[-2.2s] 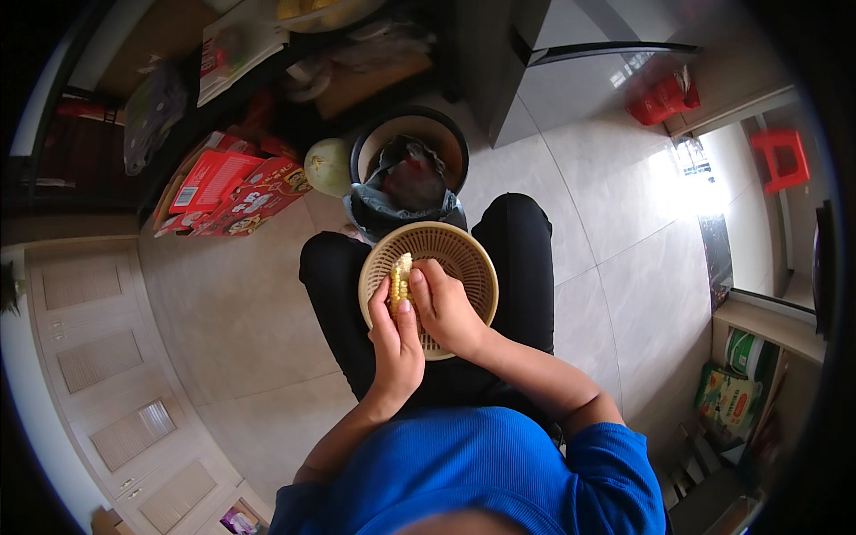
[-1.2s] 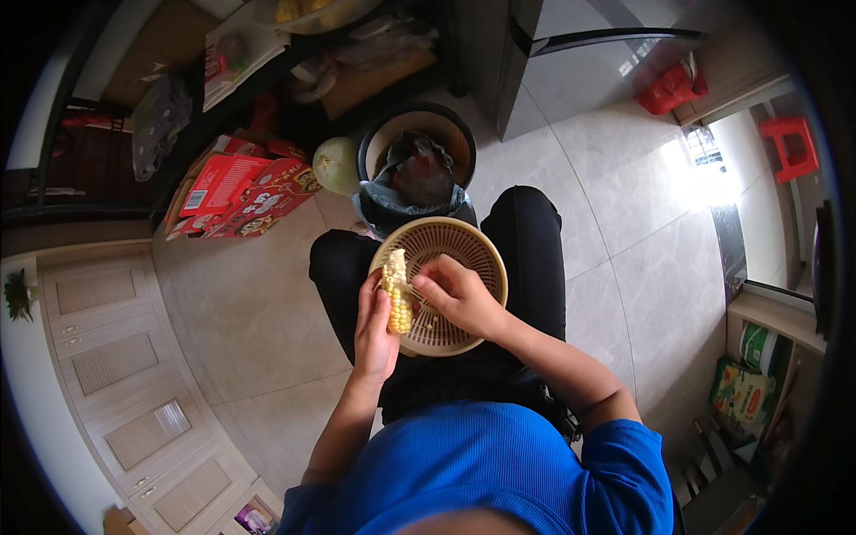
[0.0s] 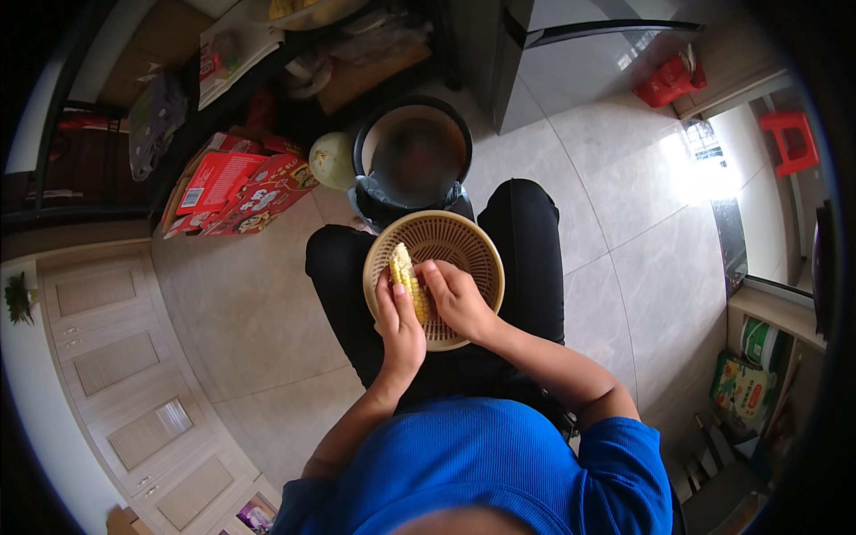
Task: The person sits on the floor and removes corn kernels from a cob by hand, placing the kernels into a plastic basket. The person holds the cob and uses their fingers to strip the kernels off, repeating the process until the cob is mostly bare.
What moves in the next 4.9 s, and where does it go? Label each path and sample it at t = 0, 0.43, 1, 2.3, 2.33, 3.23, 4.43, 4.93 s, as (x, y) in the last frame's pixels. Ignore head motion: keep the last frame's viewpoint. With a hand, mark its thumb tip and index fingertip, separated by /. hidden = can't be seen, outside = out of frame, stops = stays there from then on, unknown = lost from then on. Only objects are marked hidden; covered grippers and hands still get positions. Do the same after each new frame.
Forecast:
left hand: (398, 287)/(393, 264) (399, 288)/(392, 266) (396, 288)/(387, 261) (395, 291)/(387, 268) (395, 292)/(385, 269) (401, 290)/(393, 266) (413, 293)/(412, 277) (391, 284)/(394, 270)
right hand: (421, 275)/(419, 279) (415, 285)/(414, 279) (426, 258)/(410, 270) (410, 285)/(413, 280) (407, 291)/(414, 285) (433, 270)/(433, 268) (425, 264)/(425, 267) (424, 277)/(423, 268)

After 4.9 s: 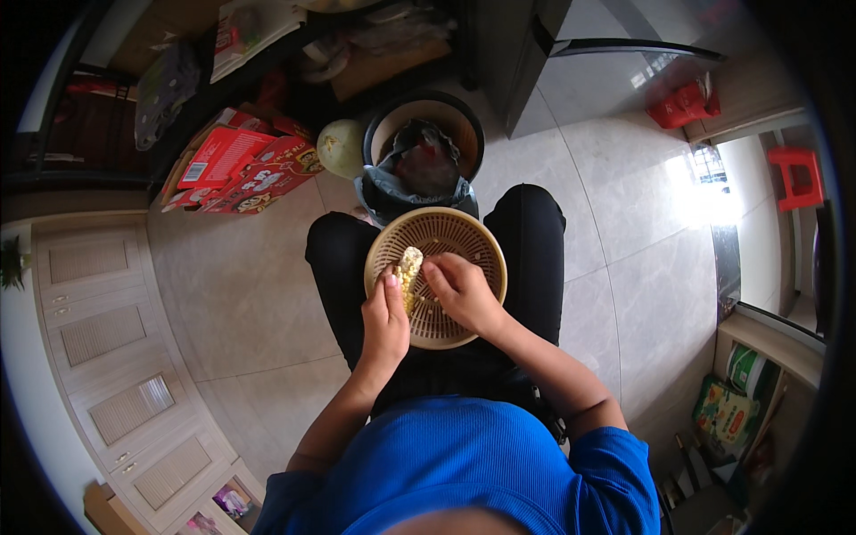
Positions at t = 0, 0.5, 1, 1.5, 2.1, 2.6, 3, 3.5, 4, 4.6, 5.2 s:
yellow corn cob: (407, 276) (411, 280) (404, 280) (409, 288) (407, 285) (391, 270) (382, 267) (366, 260) (366, 223) (416, 252) (422, 247)
left hand: (393, 278)/(396, 264) (397, 282)/(402, 268) (387, 283)/(395, 265) (382, 283)/(402, 271) (410, 304)/(396, 261) (369, 251)/(385, 238) (358, 245)/(385, 233) (341, 231)/(370, 222) (337, 194)/(372, 181) (388, 216)/(425, 216) (387, 226)/(409, 213)
right hand: (427, 275)/(426, 265) (427, 275)/(424, 272) (408, 301)/(416, 286) (428, 282)/(423, 286) (436, 288)/(428, 267) (422, 298)/(427, 280) (428, 257)/(429, 254) (428, 149)/(425, 150) (431, 171)/(425, 165) (415, 244)/(431, 224) (424, 272)/(433, 240)

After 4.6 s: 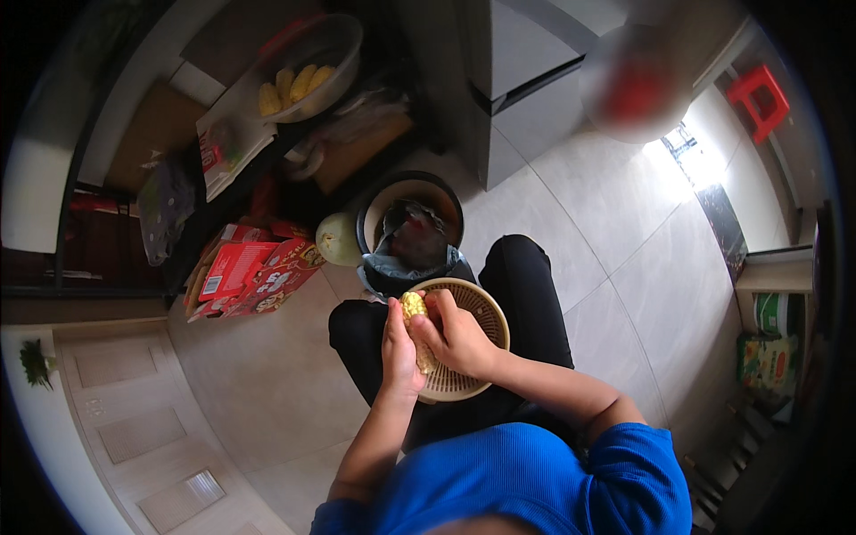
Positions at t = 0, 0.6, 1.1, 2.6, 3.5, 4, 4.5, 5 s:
yellow corn cob: (419, 326) (424, 320) (450, 321) (419, 355) (422, 344) (416, 346) (410, 346) (401, 342)
left hand: (389, 301)/(421, 293) (390, 310)/(406, 294) (433, 334)/(439, 318) (419, 350)/(418, 345) (410, 333)/(415, 335) (400, 333)/(409, 331) (404, 334)/(407, 332) (407, 336)/(403, 329)
right hand: (415, 321)/(425, 300) (430, 341)/(432, 312) (455, 314)/(438, 290) (429, 346)/(434, 344) (428, 340)/(433, 344) (430, 324)/(422, 333) (425, 350)/(428, 334) (427, 346)/(426, 337)

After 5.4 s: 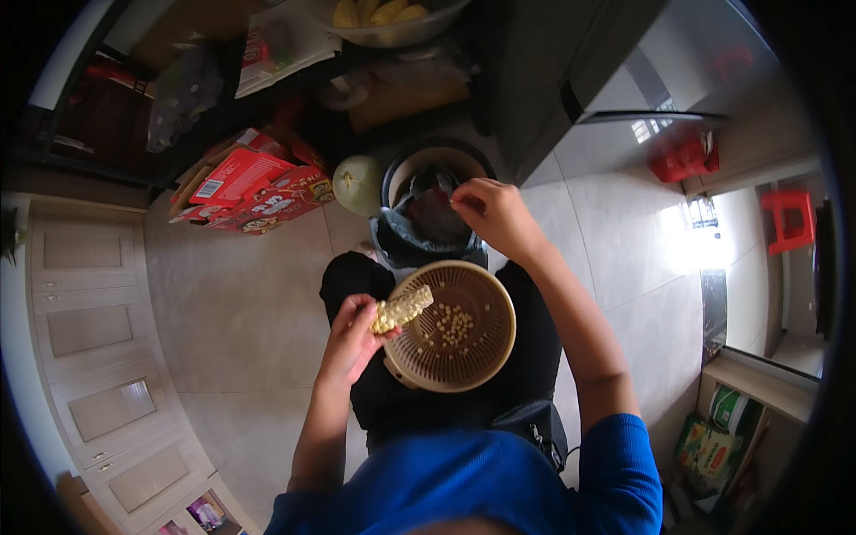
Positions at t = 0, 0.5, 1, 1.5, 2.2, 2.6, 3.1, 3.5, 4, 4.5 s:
yellow corn cob: (403, 309) (394, 258) (439, 301) (447, 326) (438, 330) (436, 333) (428, 330) (426, 329) (420, 341) (430, 342)
left hand: (368, 305)/(374, 301) (369, 267)/(396, 255) (429, 288)/(432, 287) (440, 293)/(433, 303) (431, 293)/(426, 304) (428, 295)/(428, 304) (418, 290)/(414, 302) (414, 301)/(409, 313) (417, 318)/(418, 329) (422, 314)/(419, 332)
right hand: (460, 208)/(458, 196) (454, 214)/(445, 207) (469, 319)/(459, 295) (453, 325)/(450, 321) (446, 321)/(438, 331) (443, 320)/(440, 325) (440, 327)/(434, 322) (455, 331)/(439, 319) (436, 347)/(437, 337) (442, 337)/(440, 333)

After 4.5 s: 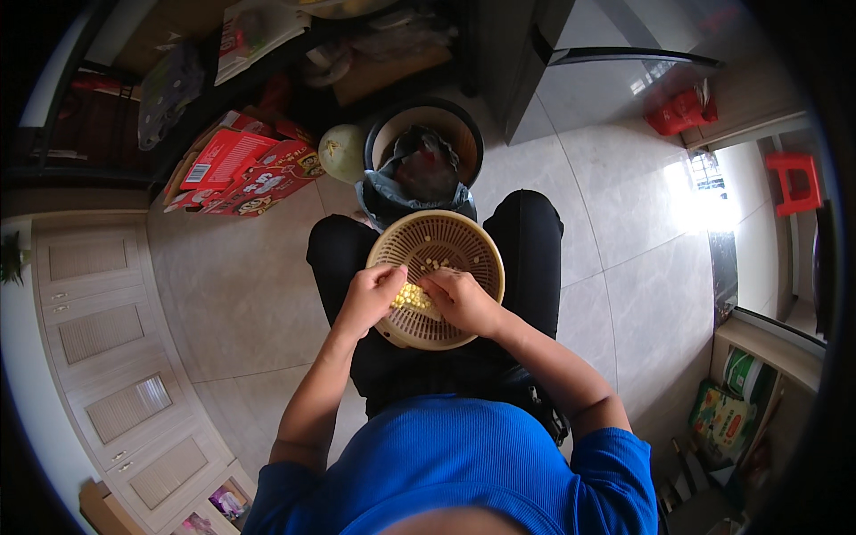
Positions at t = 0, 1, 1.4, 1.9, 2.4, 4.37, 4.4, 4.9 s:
yellow corn cob: (413, 297) (398, 281) (421, 287) (420, 280) (422, 276) stops
left hand: (404, 268)/(403, 287) (381, 265)/(389, 277) (405, 283)/(410, 287) stops
right hand: (425, 290)/(423, 287) (444, 293)/(431, 267) (421, 269)/(427, 280) (420, 276)/(418, 280) (419, 278)/(412, 270) (420, 285)/(415, 275) (419, 285)/(415, 275) (421, 276)/(426, 249)

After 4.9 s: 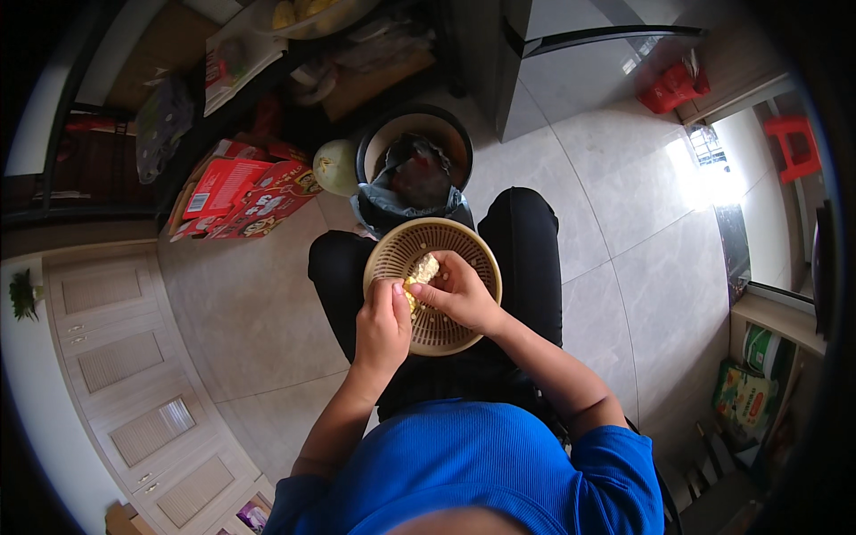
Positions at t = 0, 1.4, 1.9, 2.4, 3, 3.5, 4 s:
yellow corn cob: (417, 280) (418, 283) (422, 277) (418, 275) (407, 268) (363, 286) (326, 303)
tan plastic colander basket: (432, 286) (432, 286) (432, 286) (432, 286) (432, 286) (437, 282) (432, 230)
left hand: (401, 288)/(401, 283) (402, 291)/(398, 282) (406, 278)/(405, 274) (400, 273)/(400, 272) (383, 260)/(386, 265) (338, 271)/(348, 284) (302, 295)/(319, 304)
right hand: (415, 284)/(420, 257) (421, 287)/(414, 277) (419, 275)/(415, 277) (422, 277)/(416, 273) (425, 281)/(423, 269) (451, 340)/(446, 331) (441, 301)/(436, 299)

